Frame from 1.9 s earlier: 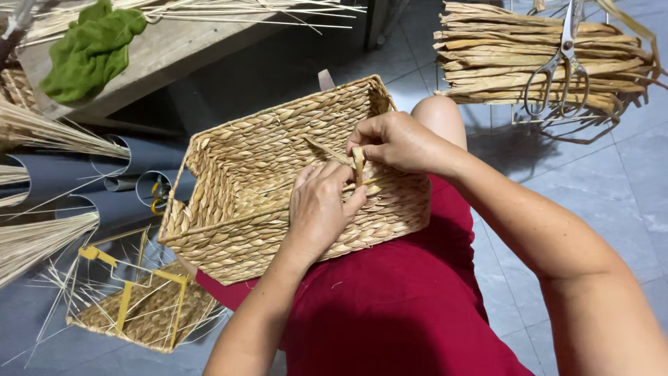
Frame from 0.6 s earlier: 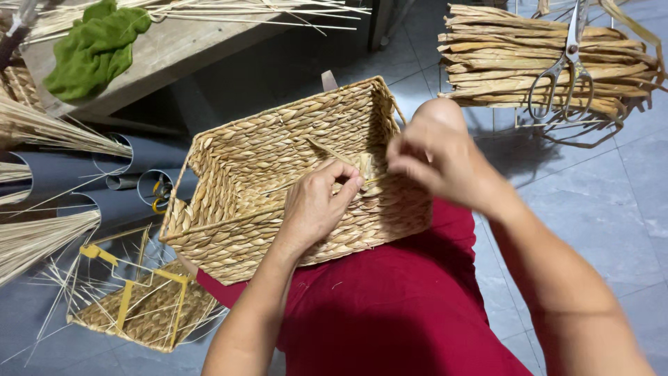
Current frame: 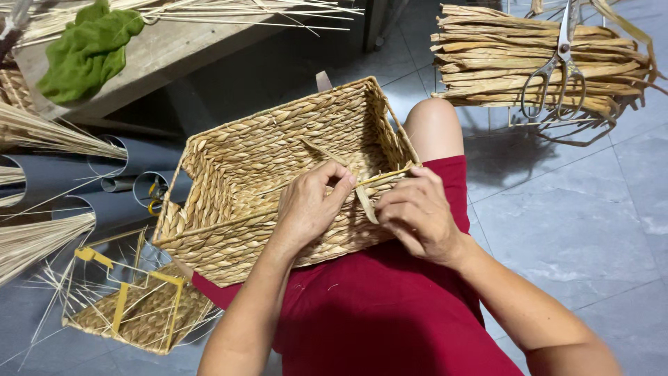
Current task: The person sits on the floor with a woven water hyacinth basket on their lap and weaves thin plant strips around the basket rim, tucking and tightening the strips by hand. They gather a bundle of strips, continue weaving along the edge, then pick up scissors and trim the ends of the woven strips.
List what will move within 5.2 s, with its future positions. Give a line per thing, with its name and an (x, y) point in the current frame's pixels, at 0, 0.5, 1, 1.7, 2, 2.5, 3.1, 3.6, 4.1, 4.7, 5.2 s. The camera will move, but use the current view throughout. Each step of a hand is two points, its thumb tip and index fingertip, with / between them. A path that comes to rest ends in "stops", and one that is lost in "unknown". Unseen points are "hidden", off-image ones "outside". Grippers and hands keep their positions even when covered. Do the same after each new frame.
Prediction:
short flat weaving strip: (366, 205) (381, 194) (344, 151) (361, 167) (361, 172) (358, 173) (357, 176) (365, 181) (371, 195) (358, 161) (363, 170)
left hand: (353, 177)/(346, 181) (354, 183)/(352, 177) (357, 178)/(347, 183) (367, 188)/(353, 179) (367, 189)/(348, 178) (359, 183)/(349, 177) (351, 168)/(343, 178) (353, 169)/(347, 176) (346, 190)/(362, 176) (363, 180)/(351, 179) (368, 186)/(353, 178)
right hand: (380, 218)/(379, 213) (414, 208)/(404, 206) (343, 128)/(326, 111) (364, 158)/(361, 155) (365, 168)/(364, 166) (365, 174)/(373, 173) (382, 171)/(376, 154) (384, 190)/(383, 186) (388, 224)/(389, 219) (363, 146)/(349, 136) (365, 165)/(364, 164)

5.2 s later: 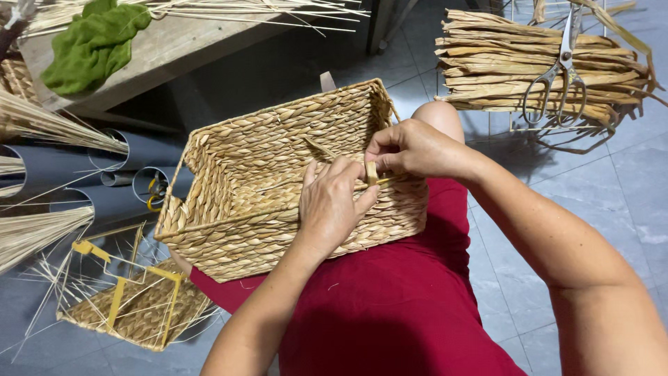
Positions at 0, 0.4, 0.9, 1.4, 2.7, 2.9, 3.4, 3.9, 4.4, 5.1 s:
left hand: (377, 188)/(362, 179) (373, 189)/(360, 178) (369, 173)/(363, 177) (372, 169)/(364, 181) (377, 185)/(371, 178) (387, 180)/(374, 177) (383, 185)/(370, 178) (377, 184)/(370, 179) stops
right hand: (374, 167)/(373, 166) (376, 174)/(378, 176) (393, 179)/(386, 159) (400, 194)/(384, 180) (386, 161)/(376, 151) (388, 163)/(386, 152) (387, 172)/(392, 168) (390, 174)/(391, 170) (387, 174)/(389, 172) (386, 177)/(385, 175)

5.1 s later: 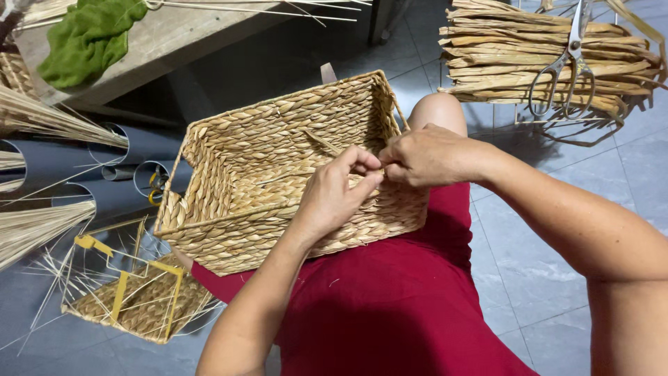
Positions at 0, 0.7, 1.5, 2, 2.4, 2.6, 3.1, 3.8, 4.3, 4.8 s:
long tan plant strip: (322, 141) (322, 141) (322, 141) (322, 141) (322, 141) (322, 141) (322, 141) (322, 141) (322, 141) (301, 82)
left hand: (382, 178)/(374, 167) (384, 170)/(382, 168) (387, 178)/(379, 170) (377, 159)/(377, 158) (298, 189)/(310, 166) (309, 216)/(322, 179) (321, 202)/(326, 205) (341, 231)/(355, 220) (308, 171)/(304, 146) (295, 87)/(302, 76)
right hand: (391, 173)/(389, 170) (411, 187)/(404, 175) (402, 160)/(400, 155) (393, 169)/(399, 161) (383, 160)/(388, 158) (381, 166)/(388, 164) (376, 169)/(382, 168) (388, 179)/(391, 179) (401, 213)/(403, 211) (397, 173)/(399, 174)

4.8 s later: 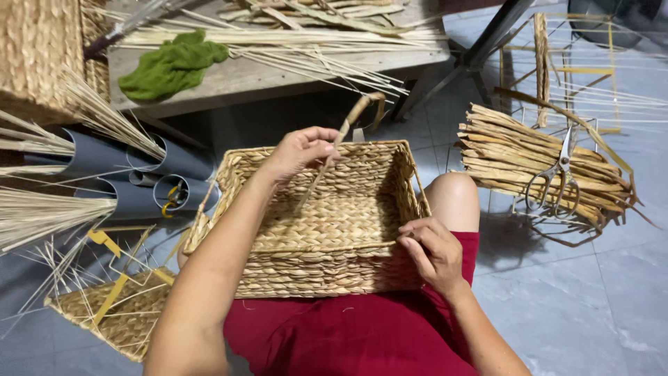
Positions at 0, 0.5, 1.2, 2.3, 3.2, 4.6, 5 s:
woven water hyacinth basket: (313, 219) (310, 218) (309, 219) (309, 219) (316, 220) (330, 204) (316, 185)
long tan plant strip: (336, 144) (312, 150) (387, 243) (382, 289) (479, 239) hidden hidden
left hand: (331, 147)/(338, 140) (305, 175)/(311, 181) (344, 284)/(340, 286) (364, 304)/(366, 300) (239, 232)/(233, 217) (226, 223)/(200, 213) (233, 216)/(208, 206)
right hand: (405, 237)/(407, 238) (407, 203)/(404, 199) (436, 198)/(420, 206) (403, 277)/(398, 250) (474, 231)/(454, 227) outside outside

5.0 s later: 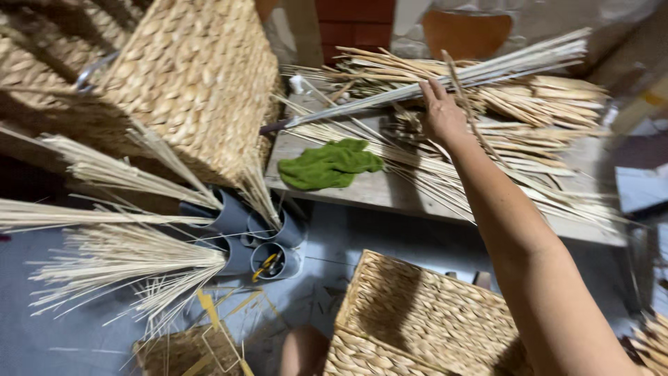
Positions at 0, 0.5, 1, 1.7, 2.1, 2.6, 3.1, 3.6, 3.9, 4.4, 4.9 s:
woven water hyacinth basket: (428, 329) (426, 314) (433, 324) (435, 329) (434, 330) (436, 334) (434, 336) (441, 333) (452, 337) (447, 367) outside
thin stick broom with purple handle: (433, 87) (433, 103) (445, 63) (512, 115) stops
tied bundle of pale greenish strips: (402, 92) (402, 92) (402, 92) (402, 92) (408, 102) (433, 56) (398, 116) (394, 69) (392, 93) (430, 225) (401, 293)
left hand: (331, 332)/(308, 309) (332, 333)/(310, 311) (331, 334)/(310, 312) (327, 332)/(307, 310) (326, 333)/(305, 311) (324, 334)/(304, 313) (323, 334)/(303, 312) (323, 330)/(302, 308) (328, 339)/(304, 316) outside/(315, 363) outside
right hand: (413, 113)/(417, 70) (401, 108)/(405, 98) (420, 63)/(427, 60) (446, 90)/(444, 75) (442, 105)/(450, 83) (465, 48)/(468, 46) (434, 149)/(454, 107) (449, 123)/(471, 94) (488, 181)/(512, 145) outside/(607, 360) outside

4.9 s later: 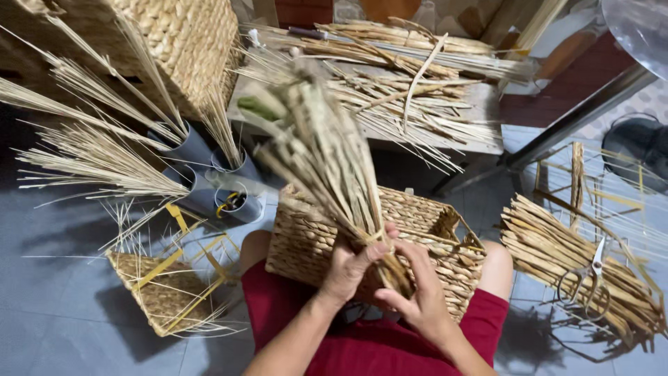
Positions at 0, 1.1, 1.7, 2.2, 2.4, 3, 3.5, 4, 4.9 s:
tied bundle of pale greenish strips: (334, 172) (363, 209) (366, 220) (361, 221) (362, 225) (303, 224) (288, 175) (374, 7) (374, 7)
thin pale greenish strip: hidden hidden hidden (401, 207) (406, 229) (497, 202) (433, 242) (433, 241) (470, 280)
left hand: (384, 249)/(386, 225) (377, 283)/(373, 261) (373, 292)/(375, 260) (362, 280)/(366, 255) (363, 282)/(370, 270) (311, 274)/(325, 269) (281, 191)/(301, 181) (424, 94)/(423, 89) (425, 290)/(426, 285)
right hand: (379, 291)/(397, 245) (382, 239)/(386, 231) (380, 234)/(391, 197) (398, 222)/(400, 221) (421, 211)/(423, 211) (548, 191)/(545, 191) (493, 221)/(491, 219) (480, 226)/(479, 220) (502, 278)/(488, 274)

